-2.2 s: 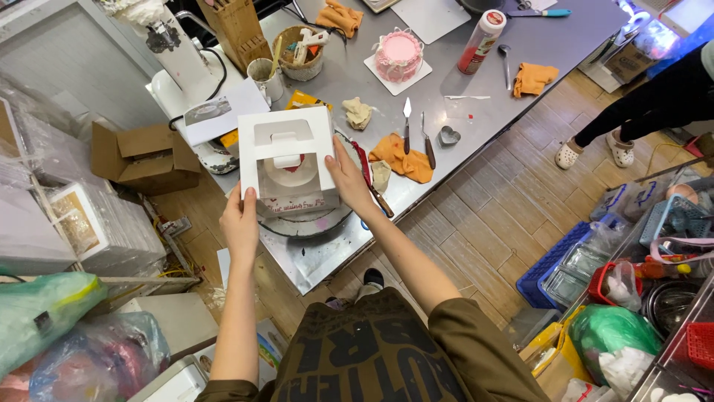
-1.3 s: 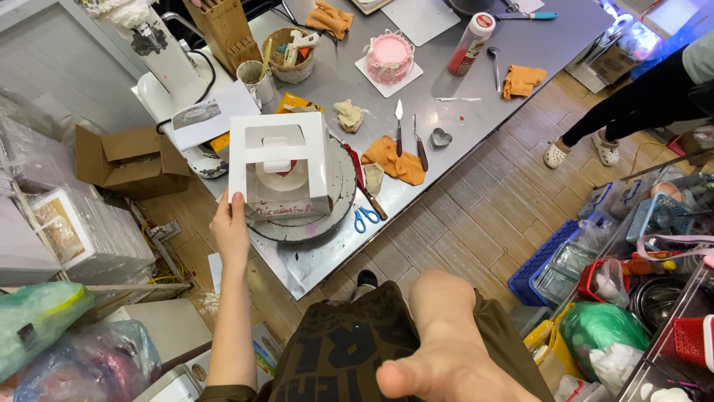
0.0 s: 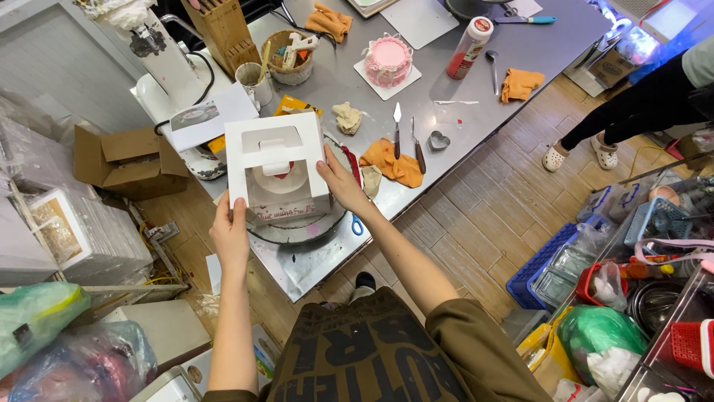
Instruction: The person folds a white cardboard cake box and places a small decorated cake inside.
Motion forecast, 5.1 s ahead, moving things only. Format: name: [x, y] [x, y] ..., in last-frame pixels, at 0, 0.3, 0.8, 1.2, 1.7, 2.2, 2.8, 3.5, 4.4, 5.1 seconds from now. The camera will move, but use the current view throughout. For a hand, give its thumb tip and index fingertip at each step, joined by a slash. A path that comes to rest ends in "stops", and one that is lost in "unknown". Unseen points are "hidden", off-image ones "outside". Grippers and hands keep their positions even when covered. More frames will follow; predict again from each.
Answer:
left hand: [241, 200]/[233, 191] [244, 195]/[229, 182] [235, 169]/[235, 156] [236, 168]/[237, 156] [236, 168]/[237, 156] [237, 170]/[236, 157] [236, 169]/[235, 158] [235, 169]/[235, 158] [273, 180]/[231, 126] [248, 222]/[228, 203]
right hand: [319, 164]/[327, 144] [320, 161]/[326, 142] [311, 142]/[319, 131] [312, 144]/[322, 131] unknown

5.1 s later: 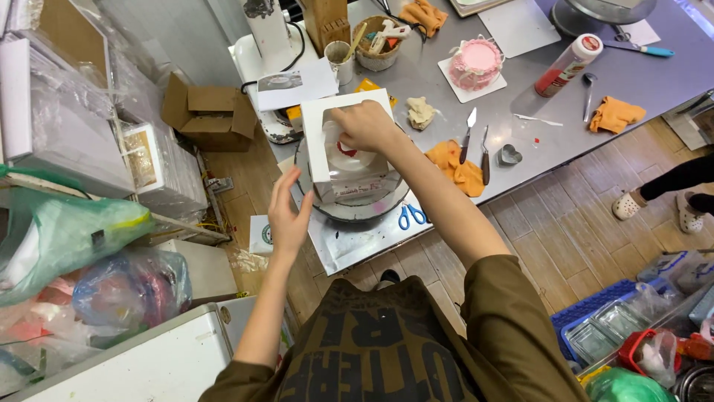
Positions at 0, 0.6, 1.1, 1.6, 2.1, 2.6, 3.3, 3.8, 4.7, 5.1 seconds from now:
white windowed cake box with cake inside: [350, 147] [352, 151] [359, 147] [353, 151] [355, 150] [355, 152] [362, 152] [362, 152] [368, 156] [368, 155]
left hand: [310, 194]/[297, 172] [316, 249]/[311, 234] [327, 252]/[324, 238] [333, 257]/[331, 242] [337, 258]/[339, 244] [338, 259]/[340, 246] [344, 262]/[347, 251] [347, 263]/[350, 251] [350, 265]/[353, 254] [346, 269]/[349, 258]
right hand: [345, 137]/[343, 120] [344, 136]/[336, 119] [355, 136]/[346, 118] [352, 140]/[341, 124] [351, 145]/[341, 125] [350, 142]/[341, 124] [360, 140]/[351, 124] [358, 146]/[349, 126] [364, 145]/[357, 128] [365, 142]/[356, 124]

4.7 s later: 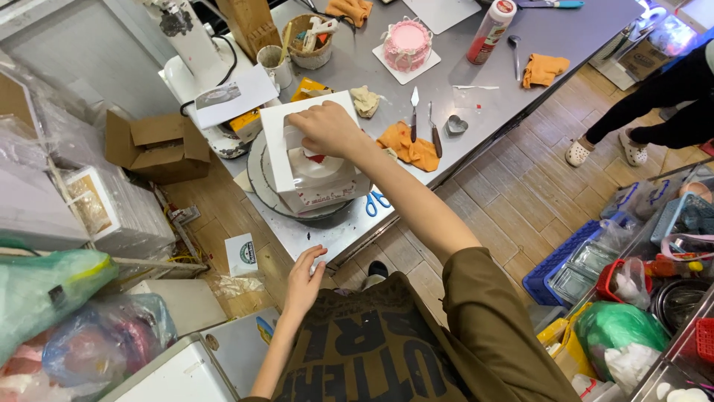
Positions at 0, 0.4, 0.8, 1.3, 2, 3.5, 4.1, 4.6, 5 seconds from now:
white windowed cake box with cake inside: [315, 151] [315, 149] [305, 148] [324, 164] [421, 238] [462, 292] [471, 292] [472, 289] [467, 266]
left hand: [322, 262]/[324, 250] [320, 266]/[321, 255] [317, 268]/[317, 256] [325, 269]/[326, 258] [388, 302]/[385, 290] [396, 334]/[390, 332] outside [378, 319]/[355, 306] [373, 302]/[356, 288]
right hand: [309, 141]/[297, 126] [309, 137]/[295, 122] [300, 136]/[287, 122] [313, 152]/[304, 137] [413, 239]/[411, 225] [456, 301]/[451, 290] [466, 296]/[460, 287] [466, 292]/[461, 280] [461, 267]/[454, 252]

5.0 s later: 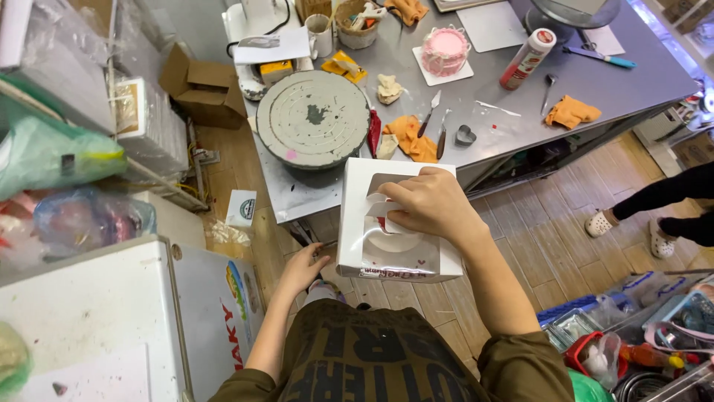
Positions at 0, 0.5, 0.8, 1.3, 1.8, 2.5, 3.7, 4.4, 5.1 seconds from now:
white windowed cake box with cake inside: [399, 219] [349, 154] [312, 120] [303, 94] [302, 95] [294, 78] [299, 81] [298, 87] [301, 91]
left hand: [328, 257]/[319, 242] [291, 219]/[287, 207] [266, 208]/[262, 197] [262, 216]/[257, 207] [266, 212]/[261, 204] [278, 181]/[271, 162] [279, 93]/[271, 87] [275, 96]/[269, 89] [273, 96]/[277, 88]
right hand: [392, 215]/[388, 194] [343, 149]/[337, 127] [309, 110]/[301, 91] [298, 78]/[289, 60] [296, 85]/[286, 57] [319, 81]/[325, 83] [341, 90]/[347, 83] [342, 98]/[351, 94] [342, 101]/[355, 100]

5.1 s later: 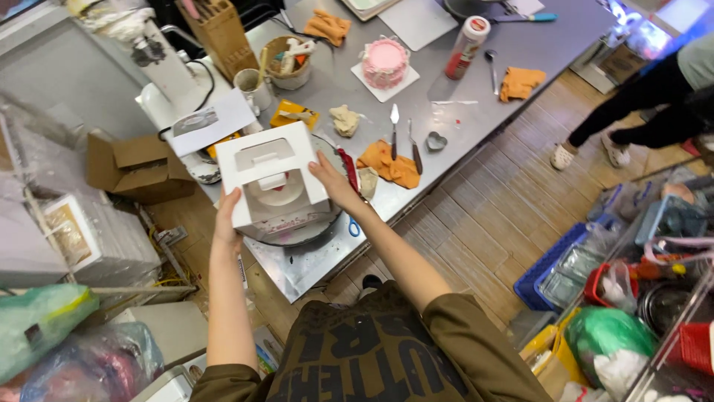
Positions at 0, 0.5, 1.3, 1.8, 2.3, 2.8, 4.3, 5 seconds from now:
left hand: [238, 191]/[233, 175] [225, 187]/[234, 180] [223, 189]/[232, 182] [223, 190]/[231, 183] [225, 190]/[234, 183] stops
right hand: [312, 165]/[319, 153] [310, 167]/[314, 154] [308, 170]/[314, 155] [315, 165]/[315, 152] [374, 137]/[392, 110] [350, 143]/[353, 120] [317, 156]/[313, 140] [309, 159]/[318, 134]

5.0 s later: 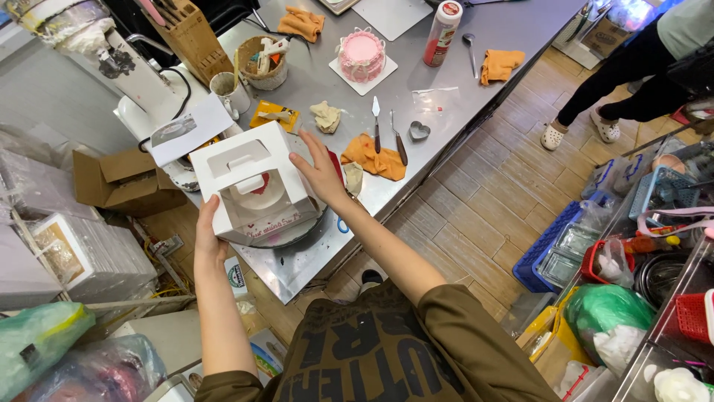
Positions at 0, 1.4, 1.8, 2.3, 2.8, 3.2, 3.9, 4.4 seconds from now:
white windowed cake box with cake inside: [253, 183] [266, 195] [248, 235] [183, 393] [169, 347] [247, 204] [277, 180] [273, 182]
left hand: [213, 198]/[218, 186] [231, 225]/[222, 225] [220, 281]/[210, 270] outside outside/[128, 386] [208, 241]/[213, 231] [263, 189]/[251, 154] [288, 206]/[254, 153]
right hand: [291, 158]/[300, 132] [288, 161]/[275, 157] [265, 192]/[254, 194] [184, 347]/[170, 340] [188, 310]/[174, 294] [279, 176]/[274, 168] [309, 159]/[310, 149] [310, 162]/[307, 151]

